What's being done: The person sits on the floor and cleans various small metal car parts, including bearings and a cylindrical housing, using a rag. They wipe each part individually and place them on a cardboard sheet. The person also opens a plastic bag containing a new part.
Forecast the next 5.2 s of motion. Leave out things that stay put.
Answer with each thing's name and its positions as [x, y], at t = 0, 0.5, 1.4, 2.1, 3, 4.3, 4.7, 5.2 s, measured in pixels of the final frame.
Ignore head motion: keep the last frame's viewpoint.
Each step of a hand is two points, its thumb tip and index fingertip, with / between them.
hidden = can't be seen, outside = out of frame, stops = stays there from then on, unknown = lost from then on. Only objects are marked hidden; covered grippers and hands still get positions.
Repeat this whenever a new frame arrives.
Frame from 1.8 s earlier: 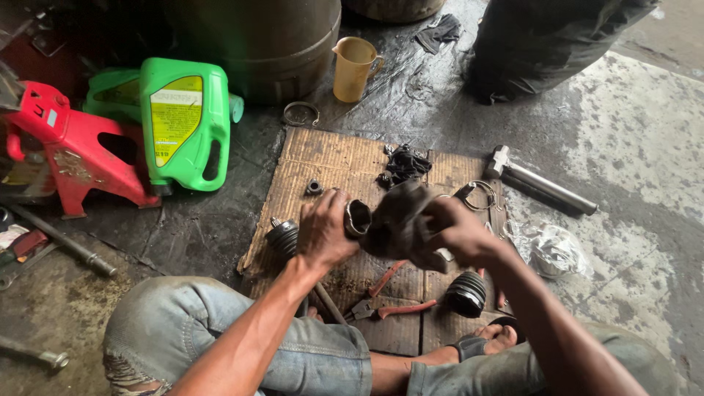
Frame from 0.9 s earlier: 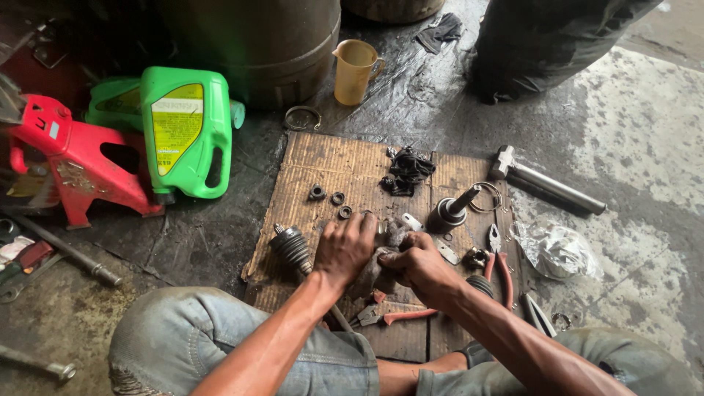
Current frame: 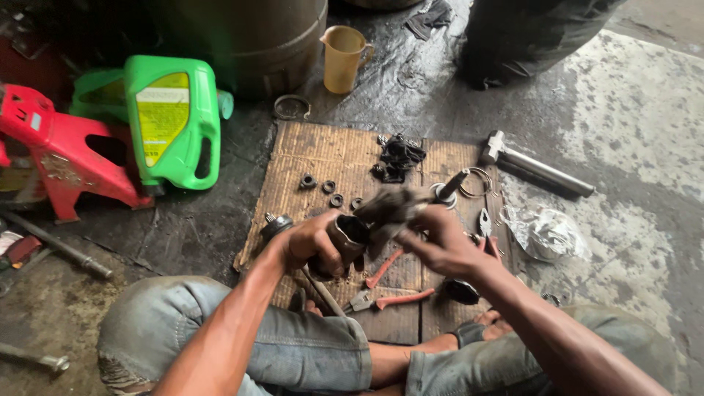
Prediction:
dirty gray rag: [387, 213] [362, 260] [370, 217] [370, 231] [371, 221] [359, 236] [365, 240] [364, 235]
cylindrical metal joint housing: [347, 236] [342, 266] [347, 221] [347, 224] [348, 220] [341, 233] [348, 235] [343, 231]
left hand: [337, 266]/[358, 248] [332, 288]/[367, 283] [343, 241]/[346, 223] [349, 247]/[352, 227] [362, 244]/[362, 212] [349, 249]/[357, 224] [347, 239]/[363, 218] [356, 238]/[360, 217]
right hand: [395, 235]/[384, 231] [364, 307]/[375, 298] [364, 221]/[364, 224] [360, 247]/[357, 243] [367, 250]/[364, 232] [366, 262]/[378, 255] [371, 291]/[369, 275] [375, 284]/[374, 258]

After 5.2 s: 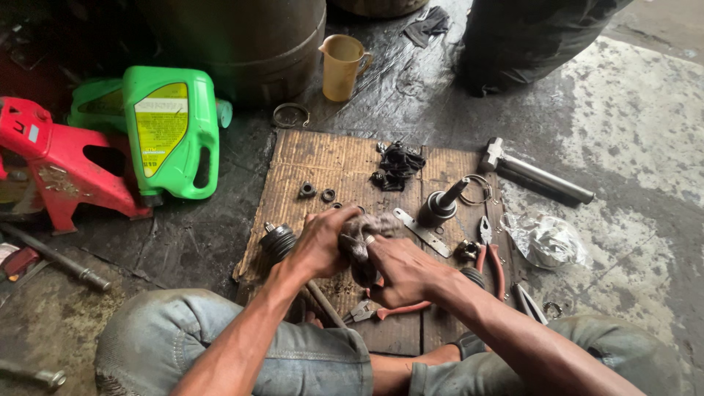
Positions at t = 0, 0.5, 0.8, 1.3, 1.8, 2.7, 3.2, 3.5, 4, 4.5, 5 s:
dirty gray rag: [364, 240] [378, 226] [396, 224] [398, 228] [356, 253] [373, 249] [377, 240] [381, 245] [381, 245] [384, 244] [370, 275]
cylindrical metal joint housing: [343, 236] [340, 224] [337, 223] [323, 217] [348, 239] [364, 240] [345, 221] [319, 203] [337, 222] [340, 223] [356, 239]
left hand: [357, 243]/[360, 222] [354, 243]/[350, 205] [348, 257]/[347, 206] [346, 246]/[336, 203] [359, 263]/[361, 229] [353, 246]/[371, 224] [346, 223]/[348, 195] [333, 221]/[322, 194] [352, 246]/[346, 205] [348, 249]/[347, 206] [338, 251]/[365, 224]
right hand: [376, 289]/[374, 263] [402, 250]/[388, 214] [434, 220]/[427, 206] [436, 236]/[423, 218] [389, 262]/[372, 250] [372, 284]/[388, 269] [386, 268]/[379, 243] [411, 256]/[403, 232] [418, 236]/[414, 237] [410, 229]/[405, 218] [397, 262]/[381, 251]

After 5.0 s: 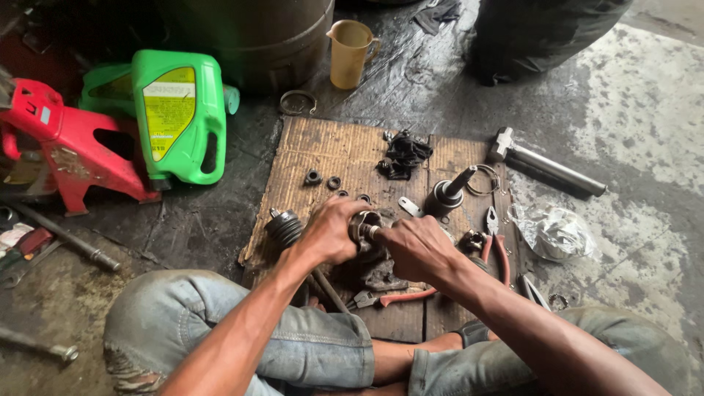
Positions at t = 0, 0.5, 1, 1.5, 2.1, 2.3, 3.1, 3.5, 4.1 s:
dirty gray rag: [375, 262] [379, 248] [383, 247] [385, 245] [388, 234] [389, 234] [380, 247] stops
cylindrical metal joint housing: [362, 227] [362, 219] [361, 242] [368, 232] [347, 206] [352, 215] [354, 213] [360, 224] [356, 219]
left hand: [344, 238]/[371, 212] [356, 217]/[364, 196] [344, 259]/[358, 251] [355, 247]/[366, 219] [358, 222]/[354, 187] [363, 229]/[363, 200] [345, 234]/[357, 195] [359, 241]/[365, 202] [363, 237]/[362, 193]
right hand: [402, 250]/[387, 239] [370, 278]/[351, 246] [387, 271]/[380, 253] [389, 263]/[388, 255] [411, 230]/[404, 195] [421, 233]/[407, 201] [408, 233]/[394, 192] [395, 284]/[379, 275] [394, 280]/[380, 271]

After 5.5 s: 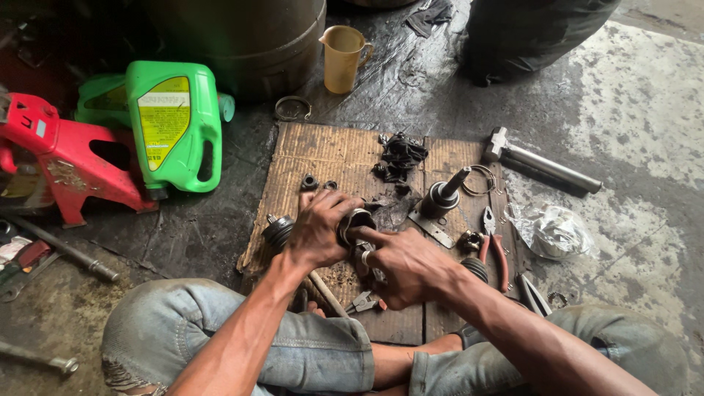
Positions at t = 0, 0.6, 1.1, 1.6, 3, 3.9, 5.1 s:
cylindrical metal joint housing: [354, 228] [353, 229] [347, 216] [347, 213] [353, 258] [352, 256] [298, 185]
left hand: [360, 246]/[361, 204] [367, 248]/[362, 206] [362, 224]/[348, 193] [359, 216]/[347, 189] [334, 278]/[365, 236] [332, 282]/[359, 245] [327, 203]/[305, 173]
right hand: [384, 289]/[371, 283] [380, 283]/[370, 274] [355, 283]/[346, 262] [357, 295]/[342, 266] [392, 267]/[367, 250] [387, 281]/[373, 258] [412, 234]/[401, 223]

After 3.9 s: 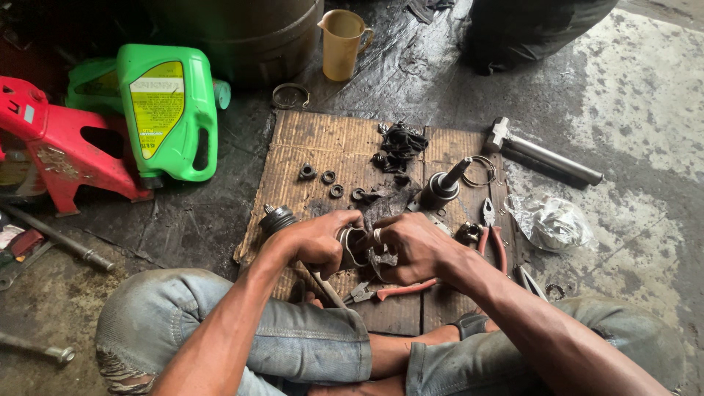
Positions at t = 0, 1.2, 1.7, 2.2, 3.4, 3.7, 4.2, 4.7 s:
dirty gray rag: [375, 224] [375, 224] [375, 224] [383, 250] [367, 224] [368, 221] [380, 226] [371, 221]
cylindrical metal joint housing: [350, 246] [295, 174] [267, 179] stops
metal tripod roller bearing: [469, 233] hidden hidden hidden [413, 236] [412, 239] [413, 235] [412, 220]
left hand: [329, 273]/[357, 236] [325, 193]/[303, 163] [292, 188]/[262, 165] [359, 242]/[357, 229] [334, 203]/[314, 215] [359, 216]/[346, 198] [350, 187]/[353, 204] [377, 251]/[371, 246]
right hand: [385, 272]/[371, 249] [411, 225]/[400, 214] [412, 233]/[405, 220] [445, 229]/[450, 210] [411, 222]/[416, 221] [408, 228]/[414, 217] [410, 222]/[417, 223] [414, 207]/[410, 212]

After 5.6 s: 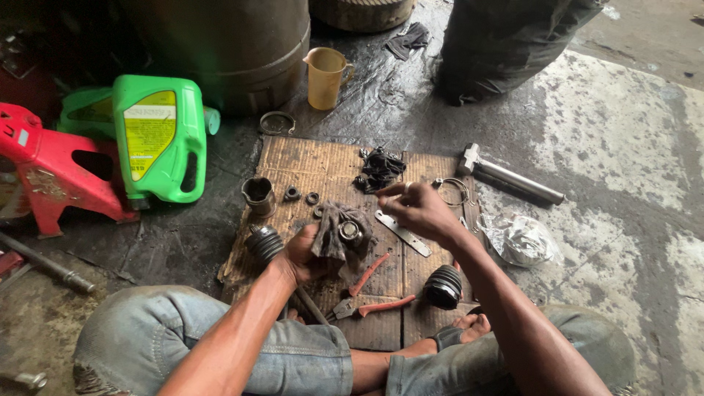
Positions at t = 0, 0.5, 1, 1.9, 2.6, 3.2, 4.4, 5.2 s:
left hand: [337, 227]/[353, 228] [343, 228]/[355, 230] [348, 224]/[360, 235] [341, 225]/[358, 210] [349, 234]/[365, 222] [353, 233]/[364, 227] [345, 223]/[359, 230] [326, 218]/[354, 225]
right hand: [378, 204]/[375, 197] [378, 213]/[376, 217] [358, 234]/[357, 229] [373, 224]/[366, 220] [369, 226]/[367, 221] [365, 225]/[363, 219] [367, 228]/[356, 223] [383, 210]/[378, 203]

